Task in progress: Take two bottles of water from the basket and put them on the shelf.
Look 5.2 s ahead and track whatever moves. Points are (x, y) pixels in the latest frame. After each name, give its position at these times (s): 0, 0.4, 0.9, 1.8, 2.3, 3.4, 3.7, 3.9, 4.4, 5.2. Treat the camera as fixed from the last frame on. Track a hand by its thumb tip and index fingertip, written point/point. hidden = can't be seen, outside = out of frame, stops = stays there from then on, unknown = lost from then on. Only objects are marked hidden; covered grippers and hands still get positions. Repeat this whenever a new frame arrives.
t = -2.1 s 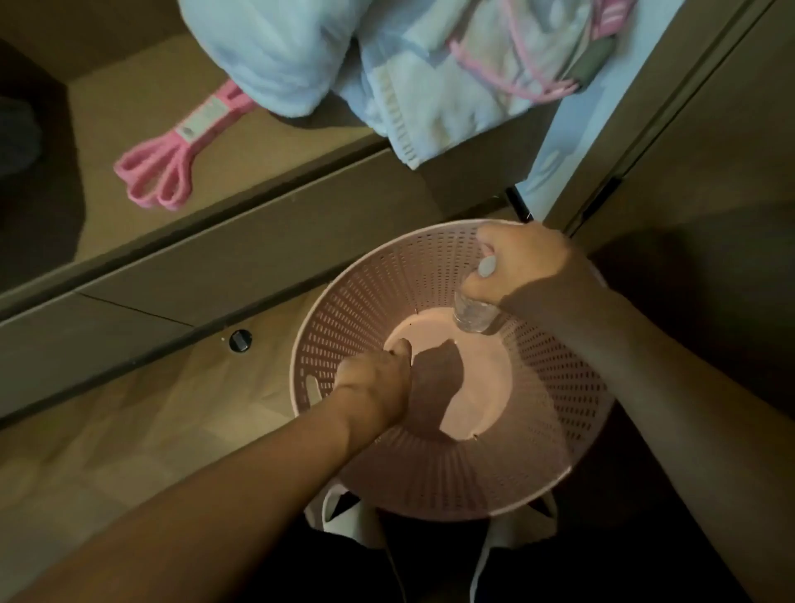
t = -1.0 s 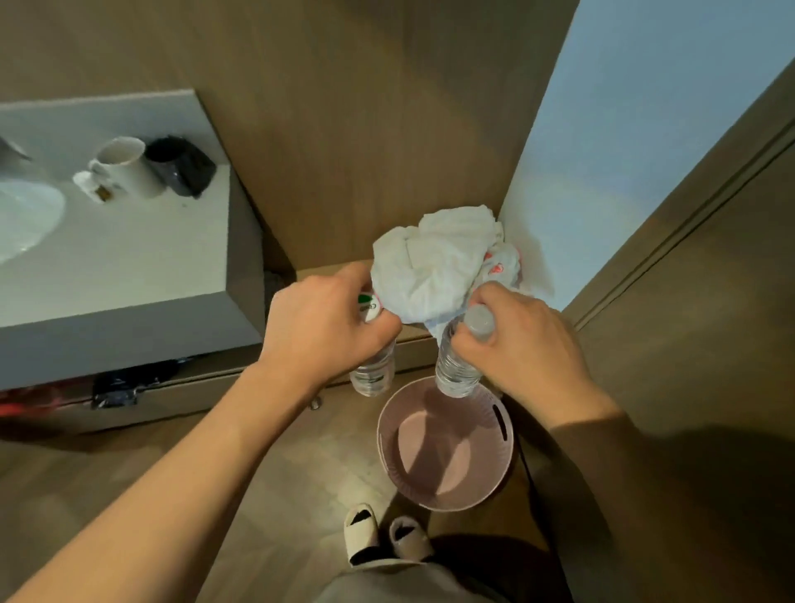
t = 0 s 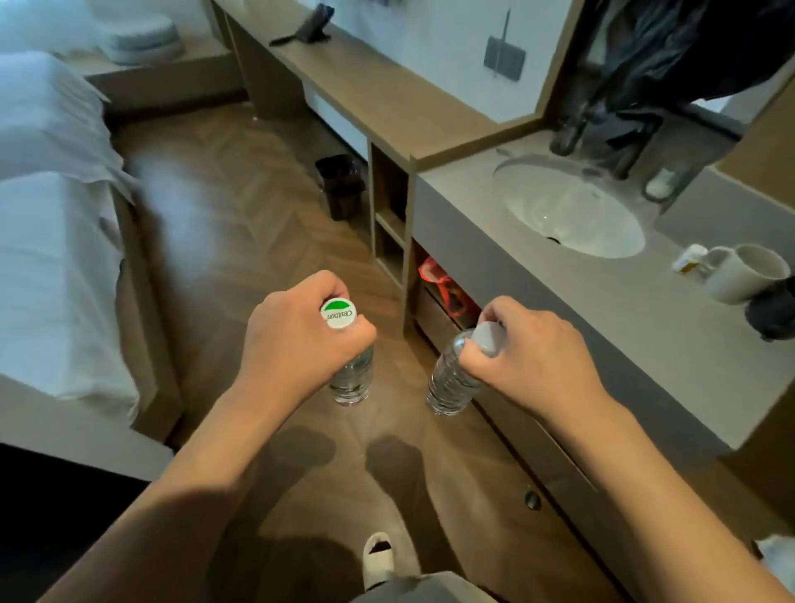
water bottle with green-and-white cap: (349, 361) (272, 241) (231, 118) (191, 26) outside outside outside outside outside outside
unlabeled water bottle with white cap: (460, 372) (375, 280) (311, 172) (255, 89) (242, 53) (209, 21) (205, 1) outside outside outside
left hand: (363, 323)/(342, 314) (283, 219)/(264, 215) (236, 104)/(219, 103) (197, 26)/(187, 19) outside outside outside outside outside outside
right hand: (462, 343)/(478, 327) (352, 228)/(368, 218) (291, 114)/(303, 112) (230, 34)/(240, 35) (220, 3)/(227, 3) outside outside outside outside outside

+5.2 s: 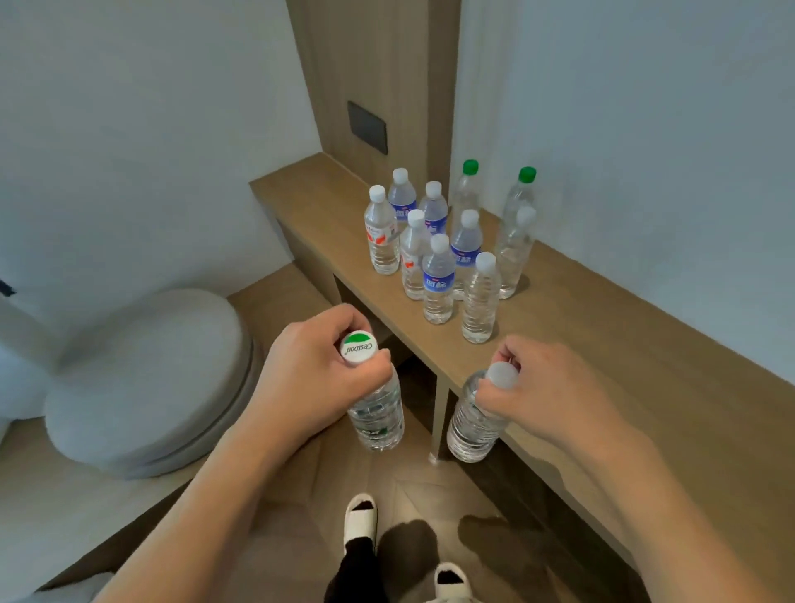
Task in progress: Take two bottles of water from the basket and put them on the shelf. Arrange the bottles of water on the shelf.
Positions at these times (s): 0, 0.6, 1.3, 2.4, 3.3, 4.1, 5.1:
water bottle with green-and-white cap: (373, 399) (497, 214) (550, 254) hidden (523, 242) stops
unlabeled water bottle with white cap: (479, 414) (545, 301) (579, 278) (542, 237) stops
blue-label water bottle: (432, 211) (432, 211) (432, 211) (432, 211) (422, 115) (479, 61) (490, 174)
blue-label water bottle: (466, 249) (466, 249) (466, 249) (466, 249) (474, 172) (508, 99) (508, 182)
left hand: (390, 355)/(374, 349) (533, 182)/(518, 176) (569, 242)/(561, 233) (432, 158)/(432, 156) (441, 76)/(437, 79) (494, 14)/(500, 12) (494, 150)/(498, 146)
right hand: (480, 388)/(498, 378) (562, 286)/(582, 288) (585, 267)/(601, 272) (498, 177)/(507, 171) (477, 131)/(493, 120) (514, 61)/(529, 56) (512, 151)/(524, 151)

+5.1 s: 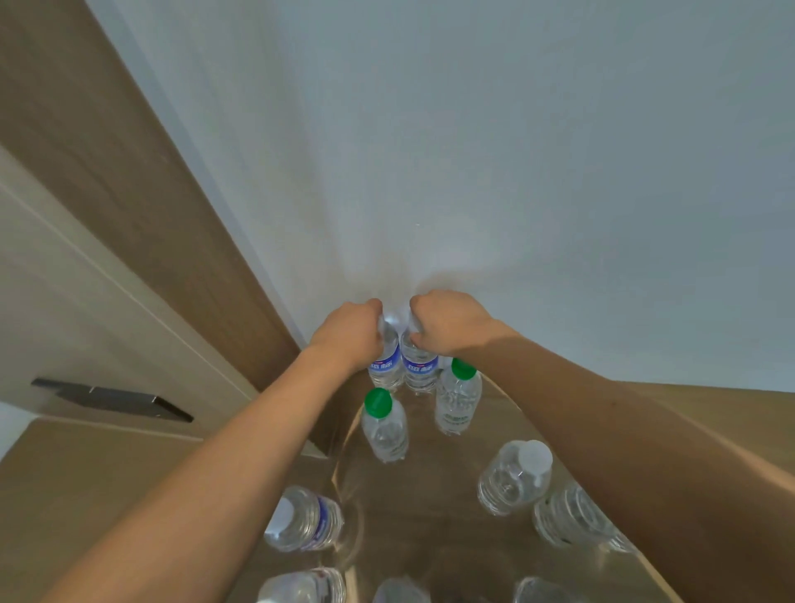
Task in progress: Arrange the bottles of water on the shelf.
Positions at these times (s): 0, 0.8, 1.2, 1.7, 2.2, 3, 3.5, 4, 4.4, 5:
blue-label water bottle: (303, 520) (303, 520) (310, 531) (296, 506) (284, 378) (477, 273) (473, 334) (461, 349) (461, 349) (462, 334)
blue-label water bottle: outside outside outside outside (478, 421) (558, 307) (525, 348) (502, 365) (495, 363) (504, 346)
left hand: (377, 330)/(374, 316) (301, 468)/(288, 440) (292, 511)/(271, 506) (275, 482)/(252, 486) (246, 304)/(214, 304) (502, 203)/(483, 179) (493, 303)/(481, 285) (472, 333)/(473, 312) (470, 337)/(470, 314) (401, 410)/(375, 382)
right hand: (409, 325)/(421, 313) (407, 495)/(412, 463) outside outside (481, 404)/(494, 368) (562, 264)/(578, 245) (532, 312)/(543, 295) (509, 334)/(519, 321) (503, 328)/(514, 315) (457, 345)/(473, 318)

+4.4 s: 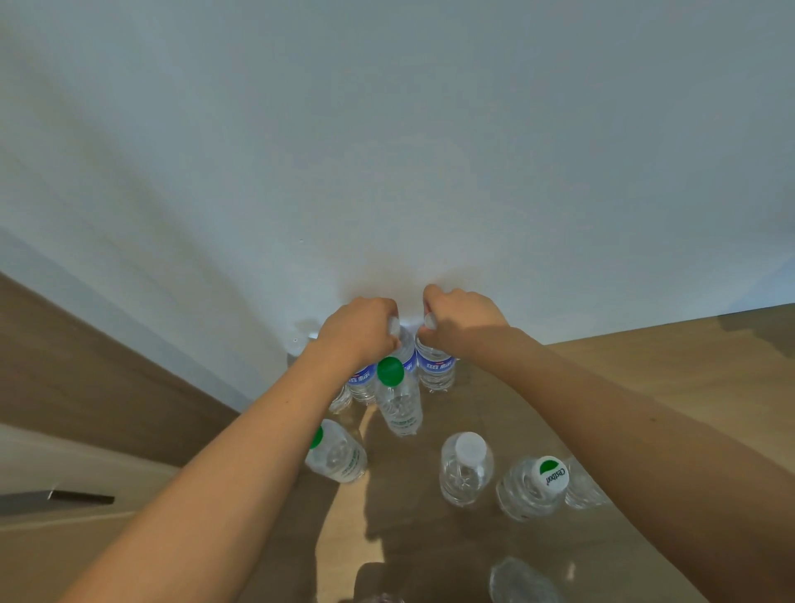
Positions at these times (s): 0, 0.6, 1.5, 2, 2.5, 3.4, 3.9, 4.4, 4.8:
green-capped water bottle: (335, 451) (331, 450) (324, 419) (322, 416) stops
green-capped water bottle: (399, 397) (399, 397) (386, 407) (356, 420) (357, 420) (358, 435) stops
red-label water bottle: outside outside outside outside outside outside outside outside (307, 440)
red-label water bottle: outside outside outside outside outside outside outside (373, 572) (402, 383)
left hand: (395, 339)/(393, 316) (331, 435)/(301, 411) (308, 398)/(301, 375) (305, 394)/(303, 367) (309, 398)/(302, 366) outside/(321, 553) outside outside (298, 374)/(257, 369)
right hand: (425, 323)/(434, 308) (370, 357)/(385, 324) (368, 384)/(377, 365) (334, 396)/(345, 376) (335, 401)/(345, 374) (410, 529)/(405, 478) outside outside/(344, 557) (370, 358)/(377, 322)

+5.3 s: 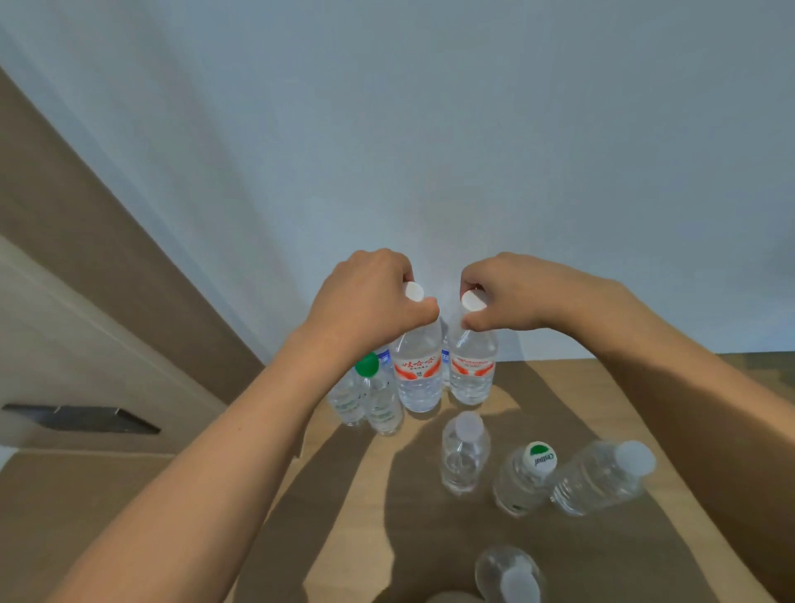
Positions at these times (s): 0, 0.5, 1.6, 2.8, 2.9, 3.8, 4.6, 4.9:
unlabeled water bottle with white cap: (601, 477) (601, 477) (601, 477) (601, 477) (601, 477) (601, 477) (607, 493) (612, 483)
red-label water bottle: (417, 354) (419, 379) (416, 369) stops
red-label water bottle: (472, 353) (457, 379) (459, 369) stops
unlabeled water bottle with white cap: (465, 453) (465, 453) (465, 453) (386, 443) (380, 440) (377, 425) (361, 405) (361, 405)
unlabeled water bottle with white cap: (509, 576) (509, 576) (509, 576) (333, 463) (331, 445) (336, 425) (320, 419) (320, 419)
left hand: (430, 299)/(406, 296) (429, 337)/(408, 339) (485, 535)/(467, 511) (322, 460)/(295, 459) (321, 441)/(293, 440) (327, 407)/(306, 402) (546, 466)/(528, 420) (549, 462)/(525, 451)
right hand: (458, 321)/(464, 298) (454, 350)/(454, 337) (494, 419)/(488, 382) (371, 425)/(379, 404) (364, 422)/(373, 402) (356, 407)/(364, 384) (588, 437)/(600, 414) (600, 451)/(603, 434)

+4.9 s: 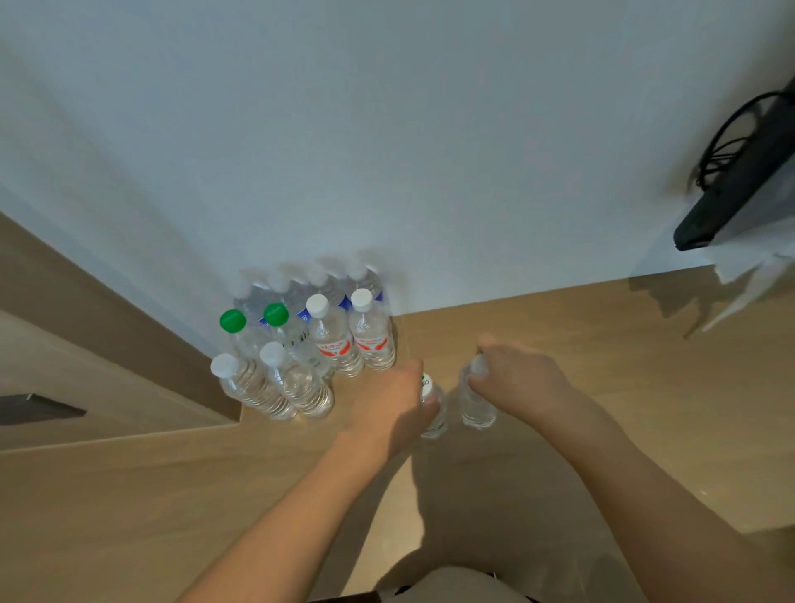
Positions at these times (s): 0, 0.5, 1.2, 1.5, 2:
water bottle with green-and-white cap: (430, 407) (353, 396) (338, 374) (342, 376) (342, 381)
unlabeled water bottle with white cap: (477, 392) (386, 393) (350, 355) (353, 360) (354, 370)
left hand: (433, 385)/(416, 379) (346, 377)/(332, 370) (327, 341)/(317, 340) (329, 344)/(317, 337) (324, 350)/(316, 343)
right hand: (474, 369)/(481, 356) (384, 372)/(394, 366) (355, 339)/(362, 325) (358, 342)/(364, 326) (357, 348)/(367, 329)

